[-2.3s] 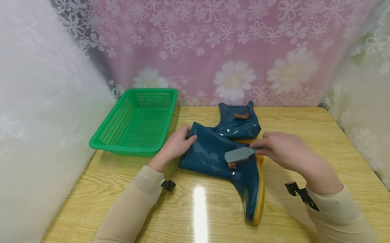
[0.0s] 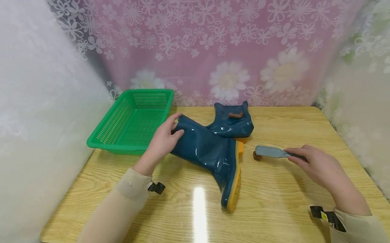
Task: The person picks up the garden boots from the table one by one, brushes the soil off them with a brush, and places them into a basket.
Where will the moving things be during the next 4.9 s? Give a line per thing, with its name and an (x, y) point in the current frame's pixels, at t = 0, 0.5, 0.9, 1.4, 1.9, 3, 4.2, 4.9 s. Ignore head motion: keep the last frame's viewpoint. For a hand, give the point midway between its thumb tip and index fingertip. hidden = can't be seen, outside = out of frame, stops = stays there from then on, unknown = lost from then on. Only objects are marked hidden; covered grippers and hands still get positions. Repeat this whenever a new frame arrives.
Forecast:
tall blue rubber boot: (212, 153) (205, 146) (201, 141) (211, 140) (217, 153) hidden (222, 156) (217, 149)
grey-blue scrubbing brush: (275, 153) (283, 153) (286, 151) (287, 150) (289, 150) (292, 151) (286, 150) (287, 147)
left hand: (187, 121) (187, 106) (196, 97) (247, 129) (276, 169) unknown
right hand: (290, 154) (297, 155) (302, 154) (303, 153) (304, 153) (307, 154) (301, 153) (302, 151)

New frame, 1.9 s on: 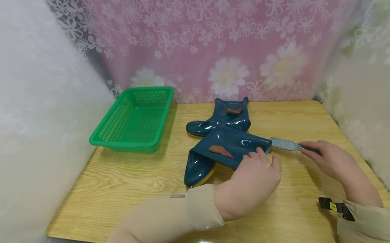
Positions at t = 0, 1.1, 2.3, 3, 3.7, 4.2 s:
grey-blue scrubbing brush: (289, 145) (292, 146) (286, 144) (287, 141) (306, 141) (258, 135)
right hand: (303, 147) (307, 148) (300, 147) (302, 145) (321, 145) (273, 138)

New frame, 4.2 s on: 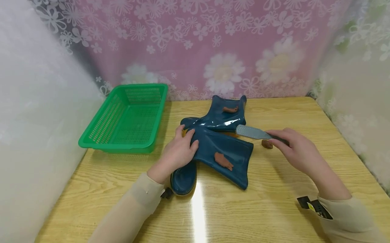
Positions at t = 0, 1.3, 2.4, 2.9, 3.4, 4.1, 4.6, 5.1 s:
grey-blue scrubbing brush: (257, 134) (237, 151) (233, 155) (241, 151) (256, 141) (244, 154) (252, 150) (241, 152)
flat brown soil patch: (224, 161) (225, 164) (227, 166) (227, 162) (227, 158) (227, 159) (230, 156) (231, 161)
right hand: (271, 137) (253, 151) (249, 154) (258, 151) (272, 143) (260, 153) (269, 149) (260, 151)

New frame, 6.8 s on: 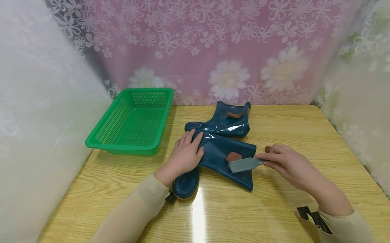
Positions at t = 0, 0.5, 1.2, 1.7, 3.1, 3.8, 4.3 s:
grey-blue scrubbing brush: (247, 164) (257, 157) (244, 163) (250, 158) (245, 158) (265, 150) (243, 161)
flat brown soil patch: (233, 158) (234, 159) (233, 156) (232, 158) (235, 165) (242, 156) (230, 154)
right hand: (265, 162) (274, 156) (260, 161) (266, 158) (260, 157) (284, 150) (261, 161)

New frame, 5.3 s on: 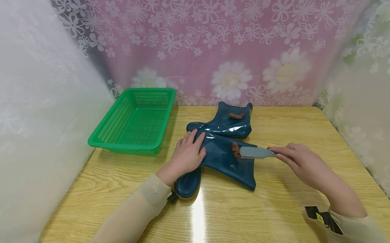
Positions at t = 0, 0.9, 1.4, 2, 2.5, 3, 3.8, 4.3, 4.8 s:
grey-blue scrubbing brush: (258, 153) (265, 157) (245, 164) (258, 156) (242, 164) (258, 160) (244, 156) (246, 153) (262, 143)
flat brown soil patch: (236, 151) (243, 152) (231, 155) (236, 151) (228, 155) (237, 154) (225, 152) (226, 151) (237, 143)
right hand: (277, 155) (281, 158) (263, 163) (275, 156) (259, 164) (276, 161) (260, 157) (262, 154) (281, 147)

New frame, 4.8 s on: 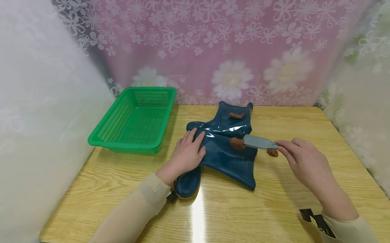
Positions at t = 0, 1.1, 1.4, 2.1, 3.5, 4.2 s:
tall blue rubber boot: (215, 153) (214, 155) (214, 157) (208, 146) (169, 108) (143, 100)
grey-blue scrubbing brush: (262, 143) (276, 140) (277, 140) (279, 142) (282, 144) (280, 145)
flat brown soil patch: (238, 143) (261, 144) stops
left hand: (209, 139) (208, 144) (207, 144) (205, 129) (162, 90) (135, 85)
right hand: (282, 147) (293, 145) (294, 145) (296, 146) stops

